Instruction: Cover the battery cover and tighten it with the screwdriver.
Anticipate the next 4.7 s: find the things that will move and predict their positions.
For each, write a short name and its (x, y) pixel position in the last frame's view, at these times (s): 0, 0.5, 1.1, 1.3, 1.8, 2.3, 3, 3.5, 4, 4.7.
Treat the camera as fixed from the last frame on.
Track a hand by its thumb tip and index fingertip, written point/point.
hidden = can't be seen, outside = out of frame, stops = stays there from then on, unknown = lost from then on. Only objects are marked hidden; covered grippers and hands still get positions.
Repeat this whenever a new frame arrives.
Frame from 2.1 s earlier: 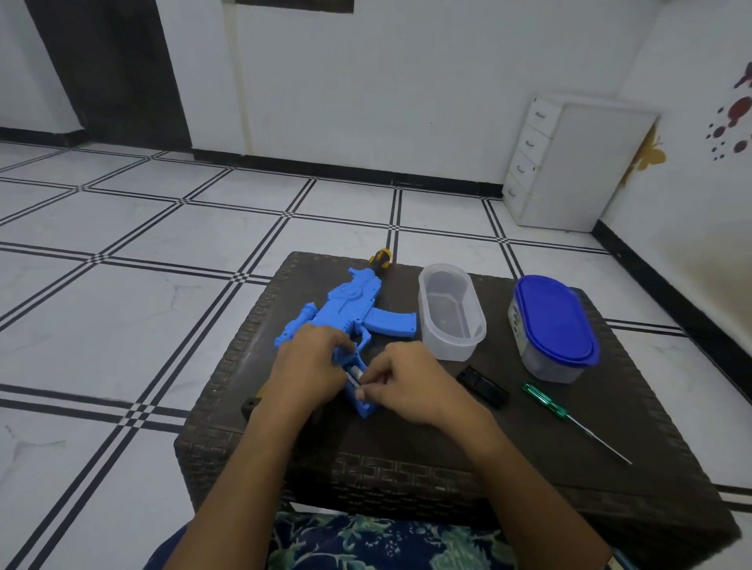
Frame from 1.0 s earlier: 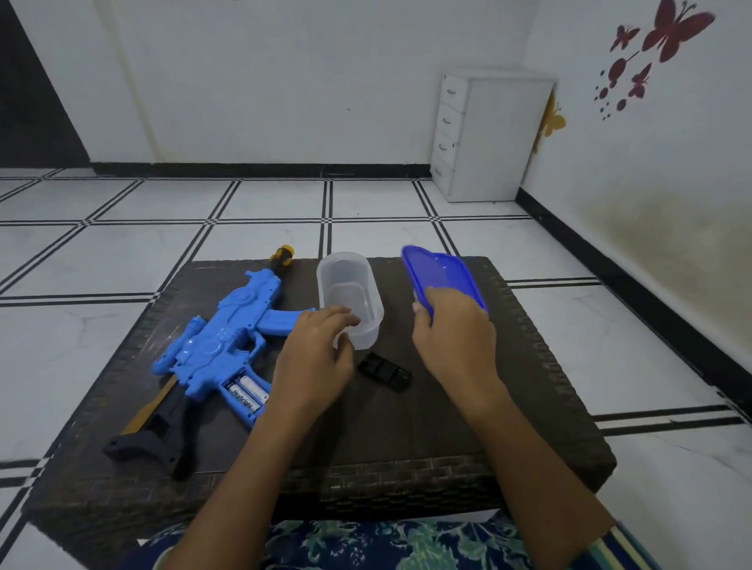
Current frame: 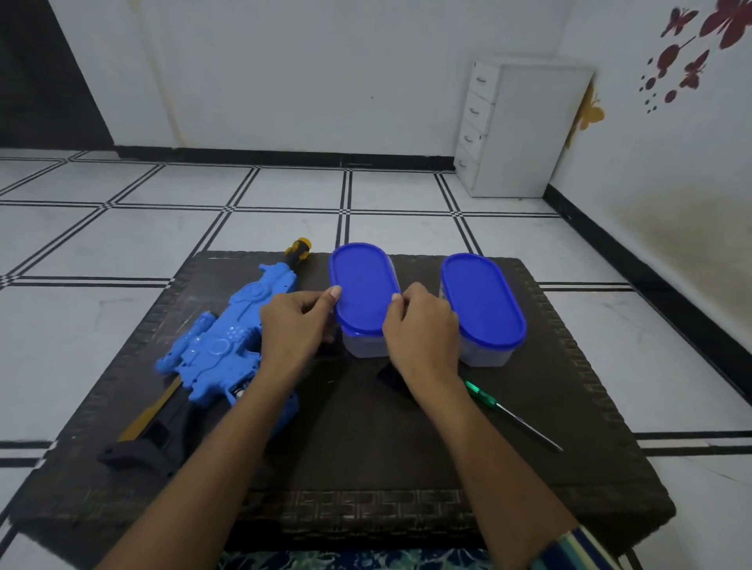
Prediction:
blue oval lid: (365, 288) (370, 288) (370, 305) (368, 304) (370, 289) stops
black battery cover: (391, 378) (391, 378) (391, 378) (391, 378) (391, 378) (397, 382) (326, 392) (245, 415) (255, 422) (263, 418)
left hand: (335, 284)/(341, 299) (342, 286)/(345, 305) (385, 258)/(382, 242) (382, 254)/(382, 242) (342, 282)/(346, 272) (266, 384)/(271, 364) (226, 370)/(242, 363) (228, 367)/(241, 361) (237, 373)/(248, 363) (260, 398)/(263, 361)
right hand: (400, 286)/(402, 302) (399, 295)/(402, 310) (402, 294)/(402, 307) (402, 294)/(402, 306) (406, 289)/(408, 304) (397, 344)/(410, 352) (335, 363)/(339, 349) (268, 416)/(271, 406) (256, 423)/(261, 392) (249, 438)/(250, 394)

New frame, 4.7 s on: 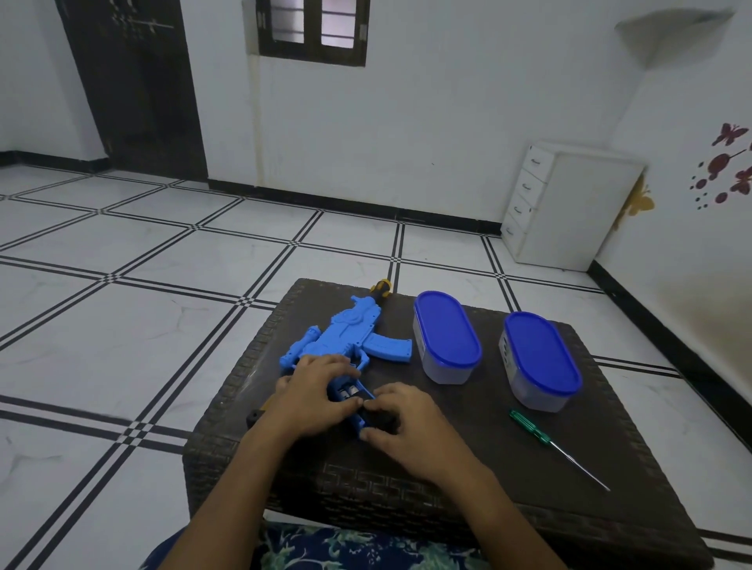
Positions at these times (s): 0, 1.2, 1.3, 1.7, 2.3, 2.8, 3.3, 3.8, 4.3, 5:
black battery cover: (371, 413) (363, 403) (363, 403) (360, 399) (365, 405) stops
tiny metal screw: (410, 398) (410, 398) (410, 398) (410, 398) (410, 398) (410, 398) (407, 401) (407, 400) (408, 399) (400, 383)
left hand: (362, 399)/(363, 372) (378, 423)/(367, 370) (380, 424)/(367, 372) (373, 403)/(358, 357) (367, 391)/(360, 362) (365, 377)/(362, 364) stops
right hand: (358, 426)/(357, 394) (382, 411)/(372, 379) (382, 411)/(373, 380) (383, 409)/(372, 387) (424, 393)/(419, 381) (416, 395)/(417, 390) (409, 393)/(409, 388) (407, 391)/(407, 391) (410, 395)/(406, 388) (400, 374)/(403, 380)

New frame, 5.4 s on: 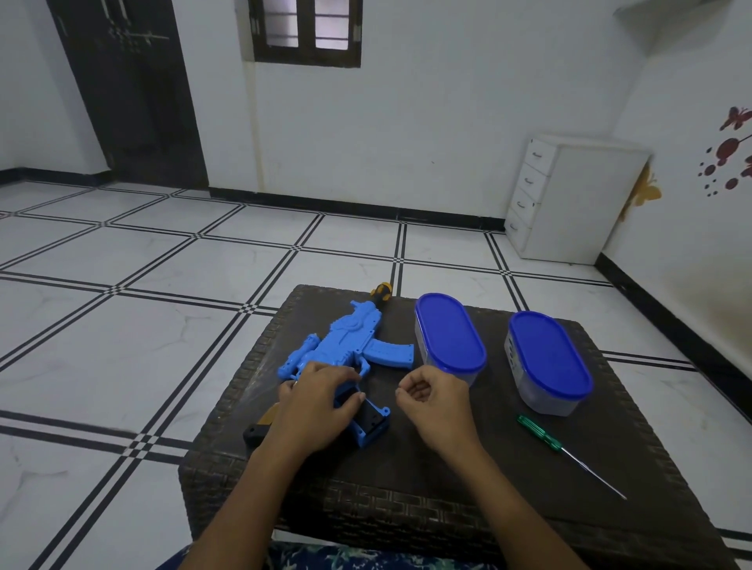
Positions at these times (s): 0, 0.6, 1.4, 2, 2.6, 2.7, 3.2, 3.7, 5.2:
green-handled screwdriver: (563, 449) (563, 449) (563, 449) (563, 449) (563, 449) (563, 449) (563, 449) (563, 452) (401, 377)
tiny metal screw: (398, 391) (370, 415) (364, 419) (368, 419) (371, 418) (371, 418) hidden hidden hidden
left hand: (363, 387)/(363, 371) (363, 388)/(363, 372) (363, 387)/(362, 371) (362, 388)/(363, 373) (362, 387)/(362, 370) (363, 388)/(361, 371) (366, 385)/(363, 369) (368, 387)/(364, 375) (368, 430)/(372, 390)
right hand: (399, 391)/(400, 387) (377, 420)/(368, 414) (375, 418)/(360, 415) (376, 420)/(361, 423) (385, 421)/(368, 417) (383, 422)/(367, 414) (411, 403)/(406, 387) (483, 419)/(488, 403) (404, 358)/(413, 330)

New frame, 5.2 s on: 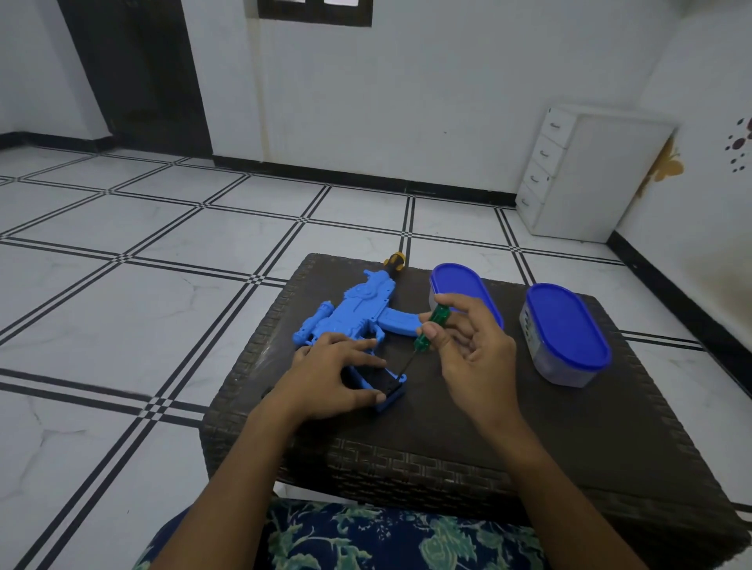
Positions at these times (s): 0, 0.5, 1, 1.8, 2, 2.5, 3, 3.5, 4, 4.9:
green-handled screwdriver: (422, 343) (416, 343) (418, 346) (417, 345) (417, 341) (410, 342) (364, 364) (398, 335) (438, 325) (410, 341)
left hand: (384, 396)/(388, 357) (383, 396)/(387, 359) (385, 397)/(388, 359) (384, 395)/(389, 360) (386, 396)/(388, 359) (386, 398)/(394, 362) (390, 360)/(386, 353) (392, 358)/(401, 361) (384, 410)/(391, 354) (384, 411)/(391, 356)
right hand: (424, 325)/(434, 297) (406, 329)/(417, 309) (417, 326)/(415, 296) (412, 330)/(408, 295) (411, 335)/(407, 295) (394, 341)/(405, 291) (374, 342)/(358, 329) (379, 336)/(373, 358) (414, 334)/(449, 297) (384, 357)/(414, 277)

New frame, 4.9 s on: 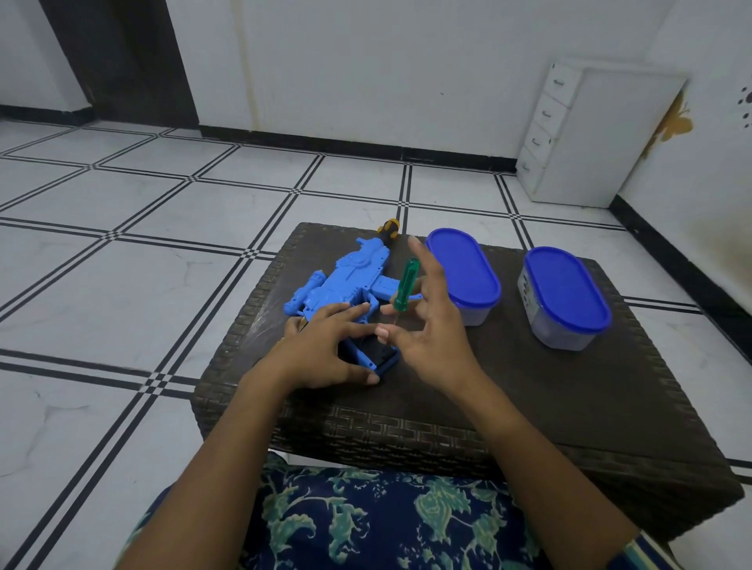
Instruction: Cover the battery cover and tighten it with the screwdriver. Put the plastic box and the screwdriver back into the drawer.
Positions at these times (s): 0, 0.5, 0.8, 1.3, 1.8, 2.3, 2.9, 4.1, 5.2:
blue oval lid: (464, 267) (464, 267) (464, 267) (464, 267) (464, 267) (464, 267) (465, 266) (493, 303) (492, 311)
clear oval plastic box: (464, 290) (464, 290) (464, 290) (464, 290) (464, 290) (464, 290) (464, 288) (494, 329) (492, 340)
green-handled screwdriver: (401, 304) (402, 311) (411, 313) (468, 308) (473, 350) (466, 339) (383, 324) (436, 345) (439, 356)
left hand: (379, 379)/(386, 324) (379, 379)/(385, 323) (379, 379)/(385, 322) (402, 332)/(394, 309) (436, 336)/(434, 340) (460, 324)/(452, 307) (387, 281)/(383, 260) (494, 287)/(451, 308) (480, 293)/(466, 311)
right hand: (378, 325)/(407, 239) (389, 309)/(391, 268) (383, 313)/(408, 265) (475, 281)/(486, 281) (452, 346)/(465, 332) (471, 341)/(487, 345) (449, 325)/(478, 285) (505, 352)/(514, 338) (599, 318)/(592, 321)

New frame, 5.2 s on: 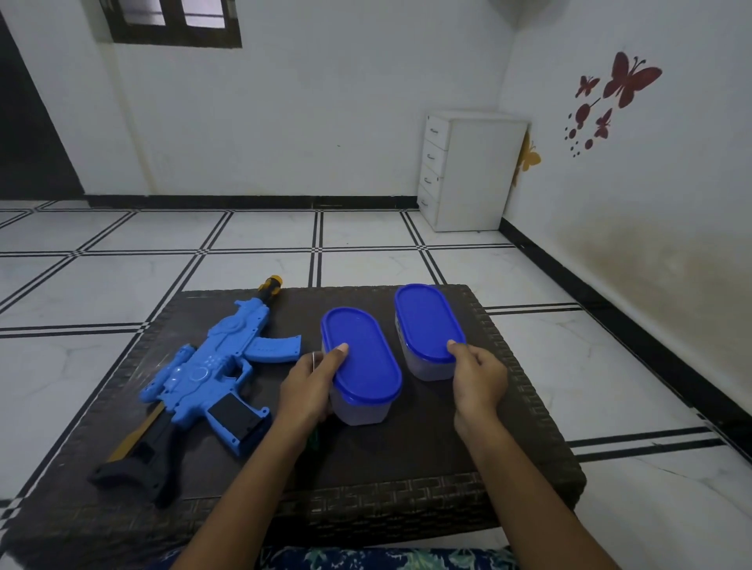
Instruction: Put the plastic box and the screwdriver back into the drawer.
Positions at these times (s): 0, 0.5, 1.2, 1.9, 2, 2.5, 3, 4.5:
blue oval lid: (362, 354) (361, 353) (357, 346) (348, 302) (344, 272) (284, 104) outside outside
clear oval plastic box: (362, 383) (363, 382) (359, 376) (349, 337) (345, 305) (284, 149) outside outside
plastic box with blue lid and label: (429, 330) (419, 347) (415, 347) (410, 306) (410, 284) (377, 146) outside outside
green-handled screwdriver: (314, 411) (314, 414) (317, 415) (312, 361) (304, 326) (216, 144) hidden hidden
left hand: (343, 340)/(340, 358) (341, 341)/(340, 363) (335, 339)/(343, 351) (331, 289)/(337, 296) (335, 259)/(334, 267) (263, 86)/(272, 111) outside outside
right hand: (454, 342)/(451, 346) (455, 353)/(452, 359) (436, 365)/(441, 358) (420, 320)/(410, 303) (415, 294)/(408, 284) (371, 105)/(378, 152) outside outside

